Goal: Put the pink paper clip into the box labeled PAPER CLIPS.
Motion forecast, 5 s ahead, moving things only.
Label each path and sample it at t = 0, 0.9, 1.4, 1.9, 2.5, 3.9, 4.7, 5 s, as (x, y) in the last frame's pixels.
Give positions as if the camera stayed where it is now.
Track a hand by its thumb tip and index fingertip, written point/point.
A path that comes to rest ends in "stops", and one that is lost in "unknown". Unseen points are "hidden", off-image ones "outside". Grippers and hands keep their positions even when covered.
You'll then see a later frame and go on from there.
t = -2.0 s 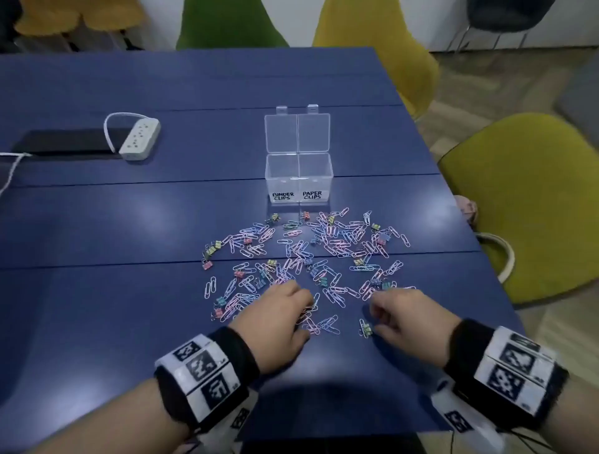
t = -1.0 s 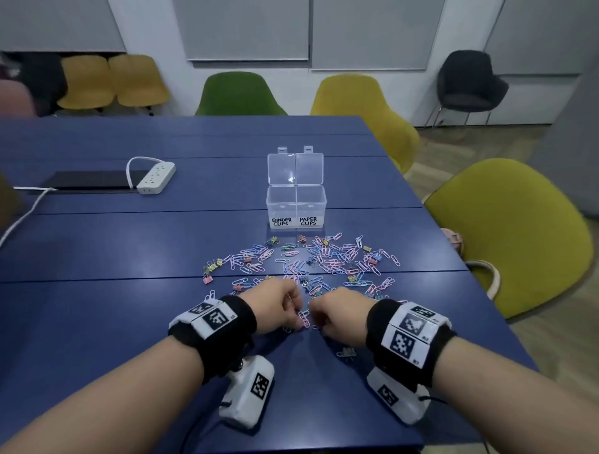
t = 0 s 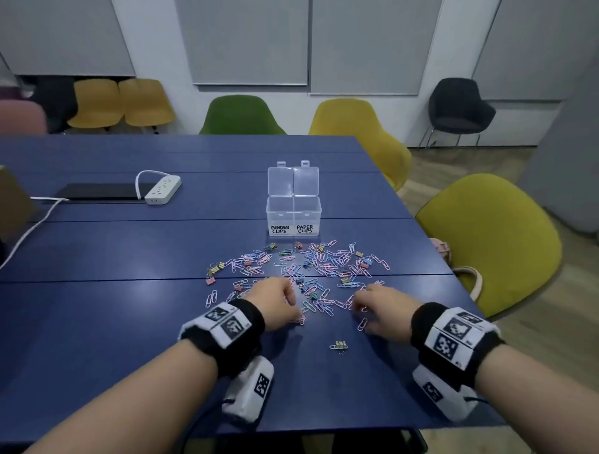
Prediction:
bunch of pink paper clips: hidden hidden (293, 291) (278, 299) hidden (282, 306) hidden hidden
yellow binder clip: (340, 345) (340, 345) (340, 345) (340, 345) (340, 345) hidden hidden (345, 310)
left hand: (302, 310)/(292, 303) (302, 310)/(286, 309) (295, 294)/(291, 293) (288, 277)/(289, 288) (286, 327)/(288, 319) (290, 299)/(297, 297) (356, 331)/(354, 328) (343, 311)/(335, 315)
right hand: (363, 323)/(354, 309) (344, 309)/(343, 306) (389, 278)/(381, 273) (370, 306)/(366, 305) (359, 322)/(362, 326) (339, 327)/(350, 320) (367, 322)/(374, 322) (374, 316)/(380, 317)

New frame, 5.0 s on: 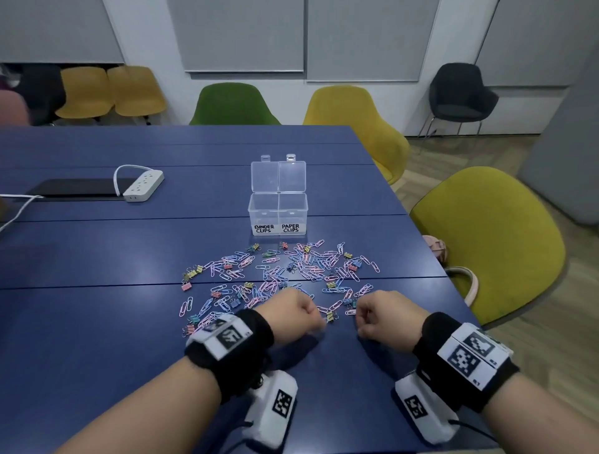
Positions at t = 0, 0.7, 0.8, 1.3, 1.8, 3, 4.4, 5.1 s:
bunch of pink paper clips: hidden (254, 303) (257, 302) (251, 313) hidden (291, 221) stops
left hand: (325, 322)/(316, 327) (262, 283)/(263, 284) (267, 282)/(268, 282) (262, 304)/(264, 304) (264, 232)/(256, 249) (270, 223)/(268, 227) (267, 317)/(274, 326) (290, 290)/(281, 290)
right hand: (360, 326)/(365, 328) (313, 312)/(314, 309) (306, 313)/(308, 303) (308, 294)/(315, 296) (321, 241)/(333, 255) (299, 173)/(300, 183) (353, 290)/(345, 294) (354, 310)/(381, 305)

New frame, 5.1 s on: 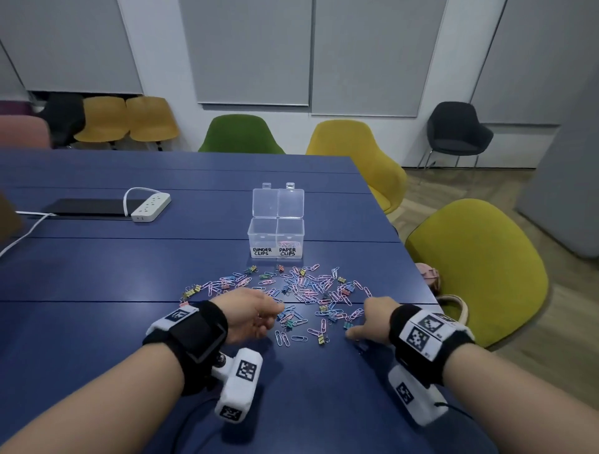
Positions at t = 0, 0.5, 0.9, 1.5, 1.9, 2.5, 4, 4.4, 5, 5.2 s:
left hand: (283, 311)/(274, 310) (294, 335)/(276, 326) (289, 334)/(275, 324) (290, 309)/(282, 318) (295, 296)/(301, 289) (309, 336)/(305, 334) unknown
right hand: (345, 333)/(371, 329) (367, 326)/(379, 325) (373, 328)/(375, 307) (374, 308)/(371, 304) (370, 279)/(369, 280) (362, 312)/(364, 313) (317, 220)/(314, 216) (293, 209)/(289, 205) (358, 290)/(365, 283) (358, 296)/(361, 286)

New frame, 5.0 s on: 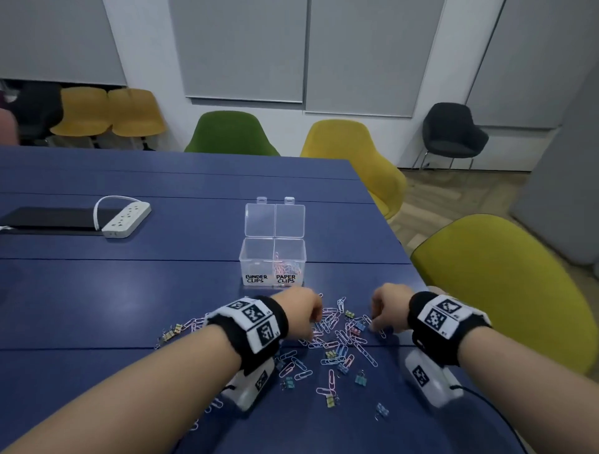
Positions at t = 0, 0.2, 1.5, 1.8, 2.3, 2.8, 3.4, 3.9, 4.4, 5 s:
bunch of pink paper clips: hidden hidden hidden (286, 326) hidden hidden (274, 321) hidden hidden hidden
bunch of pink paper clips: hidden hidden hidden hidden hidden hidden (387, 335) hidden hidden (376, 304)
left hand: (314, 330)/(318, 319) (318, 338)/(322, 320) (293, 339)/(292, 328) (283, 326)/(290, 320) (306, 343)/(297, 341) (284, 343)/(282, 342) (277, 311)/(278, 307) (315, 330)/(298, 332) (303, 339)/(291, 330) (282, 301)/(272, 305)
right hand: (370, 329)/(378, 320) (370, 335)/(373, 323) (366, 348)/(364, 351) (359, 328)/(356, 335) (349, 354)/(344, 354) (350, 350)/(353, 352) (374, 309)/(378, 320) (355, 348)/(364, 336) (356, 345)/(349, 344) (371, 313)/(385, 313)

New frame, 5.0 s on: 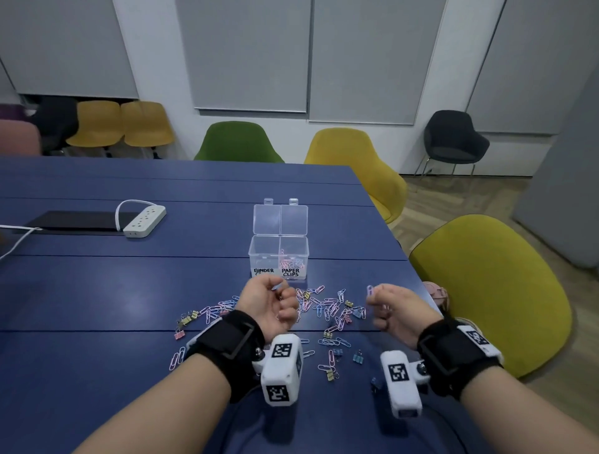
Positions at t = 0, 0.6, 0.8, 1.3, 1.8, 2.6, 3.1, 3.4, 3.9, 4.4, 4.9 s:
bunch of pink paper clips: hidden hidden hidden hidden hidden (275, 308) (259, 307) (258, 297) (282, 234) hidden hidden
bunch of pink paper clips: (371, 291) hidden hidden hidden hidden hidden (365, 290) (355, 297) (319, 266) (290, 240) hidden
left hand: (287, 287)/(278, 290) (304, 295)/(312, 298) (328, 300)/(315, 300) (317, 317)/(308, 310) (311, 326)/(307, 316) (280, 297)/(280, 293) (271, 301)/(273, 293) (270, 292)/(281, 290) (284, 205)/(290, 220) (258, 208)/(278, 220) (300, 284)/(303, 283)
right hand: (366, 299)/(378, 298) (367, 300)/(370, 303) (368, 313)/(354, 304) (366, 312)/(368, 315) (369, 325)/(370, 328) (342, 320)/(338, 319) (352, 281)/(365, 285) (340, 288)/(343, 287) (312, 222)/(318, 237) (287, 212)/(282, 222) (338, 279)/(336, 277)

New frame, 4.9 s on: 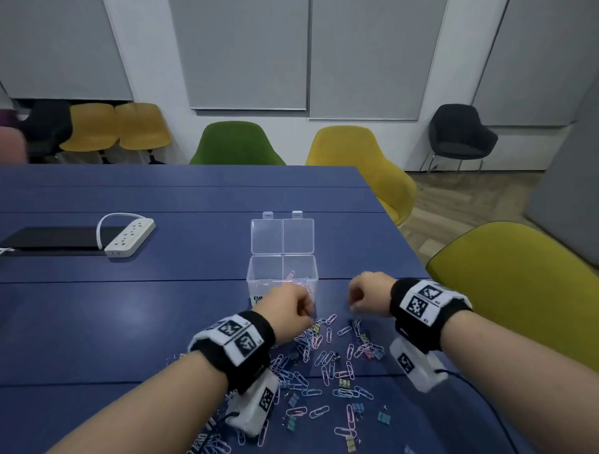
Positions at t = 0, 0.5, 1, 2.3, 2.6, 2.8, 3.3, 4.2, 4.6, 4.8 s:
pink paper clip: hidden hidden (376, 312) hidden hidden hidden (408, 365) hidden hidden hidden
left hand: (309, 317)/(313, 316) (311, 320)/(310, 316) (315, 317)/(313, 310) (340, 375)/(328, 350) (342, 374)/(332, 354) (340, 359)/(334, 364) (307, 350)/(319, 332) (344, 398)/(330, 379) (344, 398)/(330, 381) (340, 393)/(325, 387)
right hand: (353, 307)/(351, 303) (356, 329)/(349, 322) (374, 315)/(373, 309) (370, 367)/(376, 364) (368, 369)/(374, 364) (365, 360)/(377, 366) (398, 352)/(401, 344) (361, 387)/(368, 363) (365, 389)/(374, 371) (367, 378)/(374, 378)

